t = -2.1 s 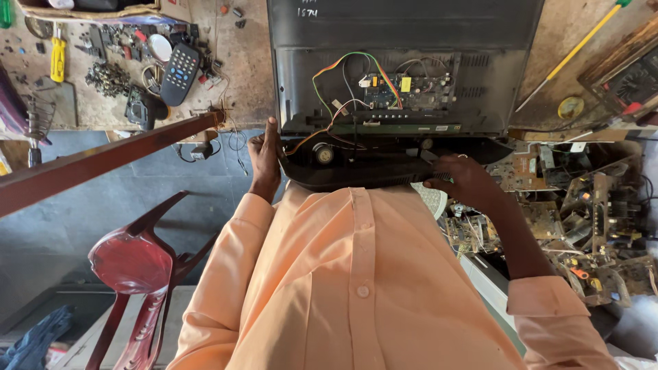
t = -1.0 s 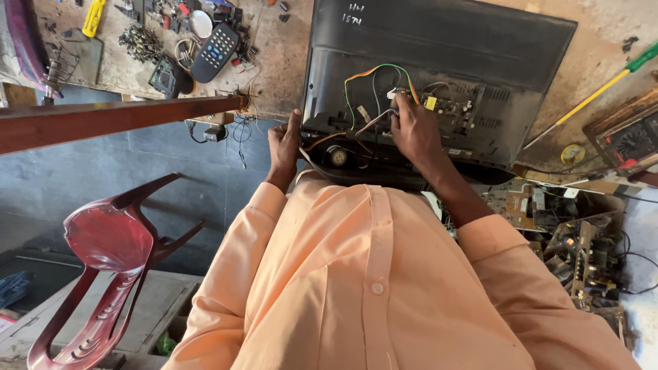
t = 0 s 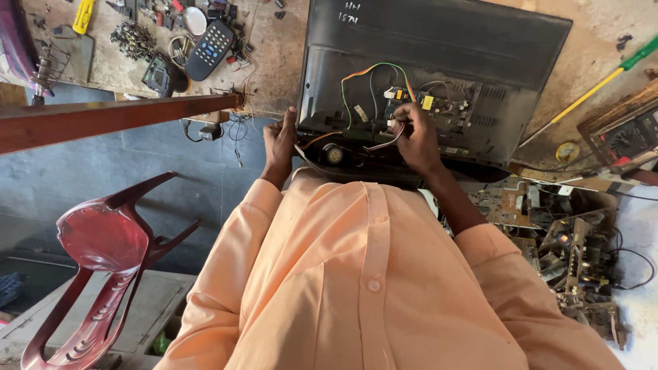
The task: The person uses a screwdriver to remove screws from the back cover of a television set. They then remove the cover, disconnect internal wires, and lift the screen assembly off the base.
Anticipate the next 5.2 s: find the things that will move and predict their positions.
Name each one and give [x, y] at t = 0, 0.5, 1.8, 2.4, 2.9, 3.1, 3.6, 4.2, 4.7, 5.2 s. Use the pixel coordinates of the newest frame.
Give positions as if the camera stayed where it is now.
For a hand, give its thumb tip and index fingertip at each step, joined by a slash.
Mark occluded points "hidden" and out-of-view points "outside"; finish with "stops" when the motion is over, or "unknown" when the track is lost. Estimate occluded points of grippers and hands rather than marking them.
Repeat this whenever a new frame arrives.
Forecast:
black plastic TV back cover with speakers: [389, 168] [394, 166] [393, 168] [395, 170] [393, 172] [422, 167] [399, 164] [377, 182] [365, 186] [345, 193]
dark power cord with plug: [374, 113] [374, 113] [374, 113] [374, 113] [374, 113] [374, 113] [374, 113] [374, 113] [374, 113] [372, 97]
multicoloured ribbon cable: [371, 68] [372, 66] [353, 80] [352, 87] [337, 102] [342, 110] [370, 94] [370, 94] [345, 116] [337, 123]
left hand: [292, 109]/[292, 138] [292, 108]/[292, 138] [294, 111]/[293, 142] [296, 112]/[295, 142] [299, 113]/[295, 143] [302, 116]/[295, 147] [298, 114]/[296, 144] [277, 101]/[269, 131] [284, 137]/[268, 149] [361, 95]/[365, 76]
right hand: [393, 122]/[398, 116] [418, 112]/[428, 112] [425, 126]/[415, 119] [426, 127]/[414, 117] [397, 141]/[391, 137] [372, 177]/[365, 166] [387, 194]/[402, 184] [364, 204]/[382, 194] [336, 217]/[349, 210] [324, 213]/[336, 202]

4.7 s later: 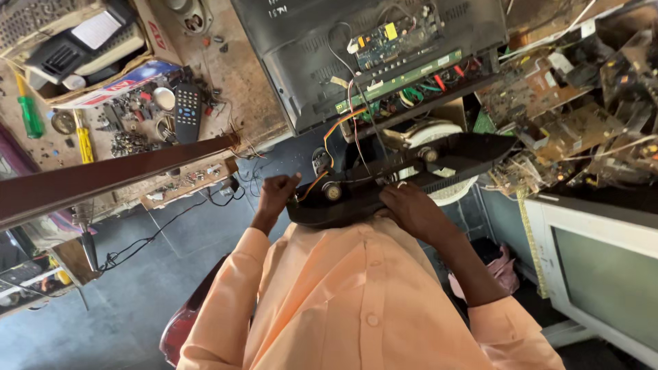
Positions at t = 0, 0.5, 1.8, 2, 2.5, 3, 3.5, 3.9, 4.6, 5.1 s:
black plastic TV back cover with speakers: [391, 175] [376, 191] [380, 189] [384, 192] [394, 194] [416, 189] [406, 192] [404, 201] [405, 188] [413, 176]
dark power cord with plug: [356, 80] [348, 94] [358, 115] [359, 118] [378, 117] [398, 116] [394, 125] [379, 121] [355, 113] [358, 122]
multicoloured ribbon cable: [337, 123] [335, 133] hidden hidden hidden [357, 137] [343, 149] [358, 154] [354, 149] [354, 150]
left hand: [297, 172]/[290, 190] [344, 97]/[338, 79] [359, 176]/[350, 173] [357, 175]/[349, 173] [357, 196]/[374, 188] [362, 186]/[381, 183] [348, 187]/[356, 186] [369, 190]/[367, 195] [359, 193]/[358, 189] [365, 190]/[373, 182]
right hand: [380, 218]/[388, 205] [367, 219]/[373, 204] [346, 230]/[339, 225] [347, 229]/[341, 220] [346, 224]/[352, 228] [349, 208]/[347, 208] [345, 212]/[342, 212] [352, 223]/[350, 226] [360, 218]/[354, 216] [375, 217]/[359, 212]

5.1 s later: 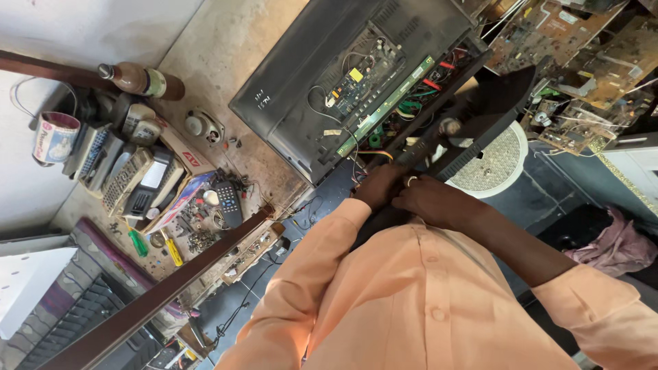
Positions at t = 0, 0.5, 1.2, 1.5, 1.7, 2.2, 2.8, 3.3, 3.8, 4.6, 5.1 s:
black plastic TV back cover with speakers: [437, 156] [440, 144] [428, 178] [457, 198] [487, 203] [539, 170] [509, 116] [518, 137] [531, 127] hidden hidden
black flat-screen television: [347, 74] [347, 74] [347, 74] [347, 74] [347, 74] [347, 74] [347, 74] [347, 74] [384, 40] [389, 46] [389, 46]
dark power cord with plug: [352, 136] [353, 131] [343, 133] [337, 136] [313, 133] [357, 141] [371, 126] [388, 129] [395, 124] [390, 128] [397, 119]
multicoloured ribbon cable: [374, 153] [370, 135] [387, 162] [396, 146] [409, 133] [525, 89] [536, 27] [561, 25] hidden hidden hidden
left hand: [402, 184]/[409, 173] [393, 164]/[389, 165] [369, 145]/[368, 149] [322, 131]/[318, 134] [290, 119]/[289, 119] [345, 163]/[347, 157] [399, 181]/[393, 171] [393, 166]/[379, 153] [369, 169]/[375, 166] [401, 170]/[398, 169] [432, 160]/[406, 133]
right hand: [417, 208]/[400, 209] [409, 216]/[403, 204] [416, 218]/[411, 205] [457, 224]/[445, 213] [490, 228]/[484, 216] [522, 183]/[531, 180] [479, 139]/[492, 135] [474, 127]/[477, 119] [516, 19]/[512, 21] [473, 78]/[468, 74] [410, 109]/[401, 128]

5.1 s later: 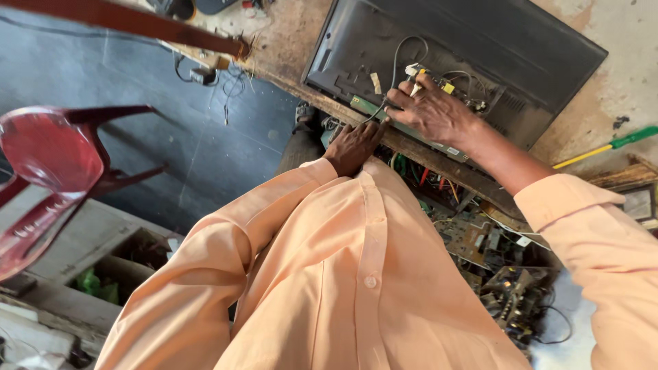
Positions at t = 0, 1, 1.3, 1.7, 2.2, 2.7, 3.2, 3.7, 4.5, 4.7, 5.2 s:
long narrow green circuit strip: [406, 128] [406, 128] [406, 128] [412, 128] [412, 130] [417, 132] [423, 135] [432, 134] [444, 140] [450, 141] [460, 145]
left hand: [362, 154]/[383, 119] [367, 139]/[383, 115] [369, 141]/[384, 116] [367, 124]/[379, 100] [382, 108]/[388, 104] [383, 109]/[389, 105] [386, 116]/[392, 106] [383, 115]/[393, 108] [385, 115]/[385, 113] [385, 115]/[384, 114] [386, 141]/[376, 133]
right hand: [410, 112]/[388, 112] [410, 118]/[394, 111] [404, 113]/[383, 111] [444, 144]/[446, 138] [450, 149]/[454, 142] [451, 149]/[454, 144] [451, 148]/[456, 144] [471, 156]/[477, 150] [467, 161]/[468, 163] [471, 163]/[470, 163] [471, 165]/[469, 161]

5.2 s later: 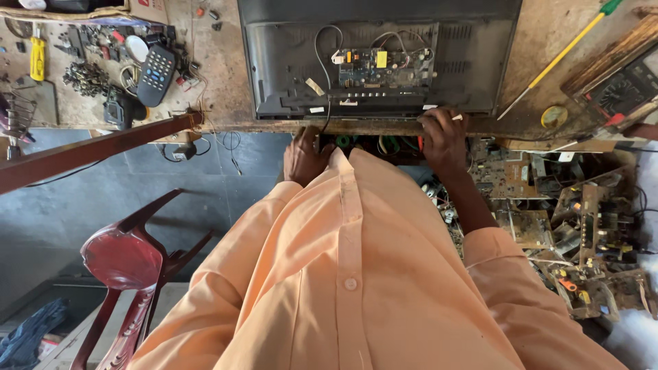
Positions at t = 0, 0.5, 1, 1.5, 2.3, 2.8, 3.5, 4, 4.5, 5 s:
long yellow screwdriver with green handle: [565, 50] [565, 50] [565, 50] [566, 50] [576, 142] [575, 143] [571, 142] [550, 134] [580, 134] [576, 144]
long narrow green circuit strip: [372, 118] [370, 124] [381, 107] stops
dark power cord with plug: [329, 105] [327, 107] [323, 101] [322, 103] [337, 89] stops
left hand: [330, 140]/[318, 137] [317, 142]/[312, 146] [312, 138]/[305, 136] [308, 143]/[310, 137] [430, 100]/[444, 88] [439, 108]/[457, 94] [447, 115]/[468, 95] [494, 121]/[501, 108] [487, 116]/[506, 93] [483, 123]/[491, 105]
right hand: [426, 122]/[421, 119] [423, 127]/[421, 126] [519, 93]/[524, 91] [570, 36]/[591, 29] [546, 125]/[549, 125] [544, 124]/[546, 125] [540, 124]/[539, 124] [527, 122]/[531, 115] [543, 126]/[553, 117] [541, 127]/[541, 122]

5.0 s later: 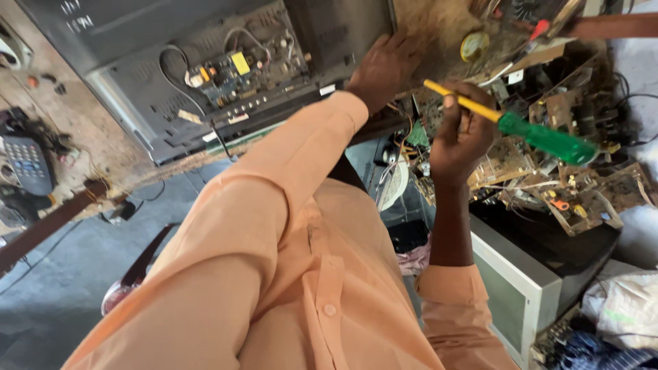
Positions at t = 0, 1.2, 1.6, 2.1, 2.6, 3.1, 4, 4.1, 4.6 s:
long yellow screwdriver with green handle: [488, 113] [444, 126] [424, 125] [405, 131] [419, 131] [435, 179] [328, 168] [317, 183] [324, 174]
long narrow green circuit strip: [247, 140] [247, 140] [247, 140] [247, 140] [247, 140] [247, 140] [228, 165] [229, 166] [234, 162]
left hand: [415, 82]/[417, 58] [358, 97]/[375, 71] [384, 98]/[390, 84] [392, 93]/[393, 74] [386, 90]/[387, 83] [368, 86]/[369, 64] [302, 134]/[303, 119] [314, 139]/[309, 118] [328, 133]/[320, 113]
right hand: [451, 95]/[451, 87] [411, 106]/[417, 103] [401, 105]/[401, 102] [385, 105]/[391, 97] [400, 118]/[408, 103] [424, 155]/[438, 142] [323, 148]/[323, 142] [313, 158]/[314, 155] [317, 149]/[316, 145]

